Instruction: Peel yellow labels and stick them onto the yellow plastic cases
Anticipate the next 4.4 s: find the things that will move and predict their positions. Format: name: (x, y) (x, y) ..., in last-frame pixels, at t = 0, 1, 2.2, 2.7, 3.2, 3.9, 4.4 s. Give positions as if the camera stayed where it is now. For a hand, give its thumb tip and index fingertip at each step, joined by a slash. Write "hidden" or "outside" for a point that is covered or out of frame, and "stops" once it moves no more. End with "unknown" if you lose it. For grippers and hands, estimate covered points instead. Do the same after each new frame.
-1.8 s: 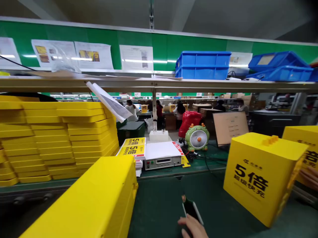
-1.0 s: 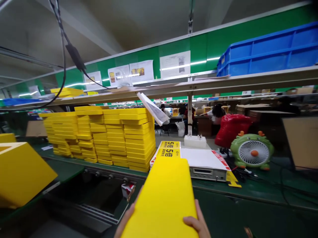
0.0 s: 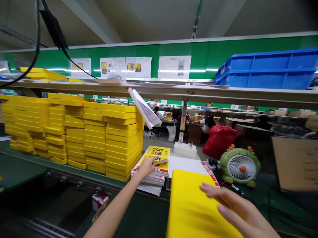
yellow printed label: (156, 161) (153, 160) (113, 183) (210, 188) (211, 213) (207, 208) (207, 208)
yellow printed label: (158, 151) (158, 151) (144, 160) (149, 159) stops
white backing sheet with red stripe: (157, 157) (155, 160) (154, 167) (158, 166) stops
left hand: (159, 163)/(159, 158) (166, 160)/(165, 154) (80, 167)/(77, 170) (182, 196)/(168, 171) (192, 214)/(181, 192) (191, 209)/(181, 192) (191, 208)/(182, 193)
right hand: (203, 193)/(195, 187) (165, 159)/(165, 159) (133, 188)/(139, 169) (236, 215)/(220, 189) (233, 230)/(231, 216) (228, 226)/(228, 221) (229, 227)/(227, 220)

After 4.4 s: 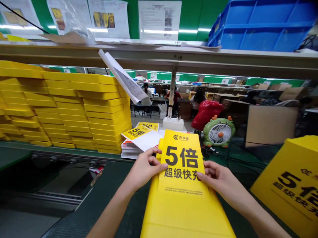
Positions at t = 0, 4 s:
white backing sheet with red stripe: (143, 138) (143, 122)
left hand: (168, 165)/(162, 156) (137, 126)/(135, 128)

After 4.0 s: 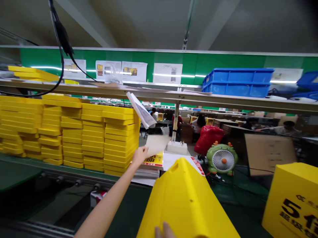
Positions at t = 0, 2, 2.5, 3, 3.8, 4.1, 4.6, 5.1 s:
yellow printed label: hidden (182, 187) (103, 166) (85, 162) (159, 180) stops
white backing sheet with red stripe: (156, 145) hidden (207, 159) (178, 162) stops
left hand: (151, 148)/(149, 149) (174, 209)/(177, 198) (73, 174)/(69, 167) (145, 197)/(158, 187) (146, 180)/(142, 170) (148, 179)/(144, 170) stops

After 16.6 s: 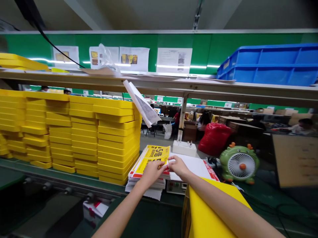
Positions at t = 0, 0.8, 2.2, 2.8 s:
yellow printed label: (152, 164) (96, 176) outside outside
white backing sheet with red stripe: (153, 161) (158, 176) (156, 221) (156, 221)
left hand: (167, 167)/(165, 166) (68, 167)/(62, 168) outside/(213, 214) (231, 236)/(210, 210)
right hand: (166, 162)/(166, 160) (172, 171)/(173, 169) outside/(264, 233) outside/(263, 228)

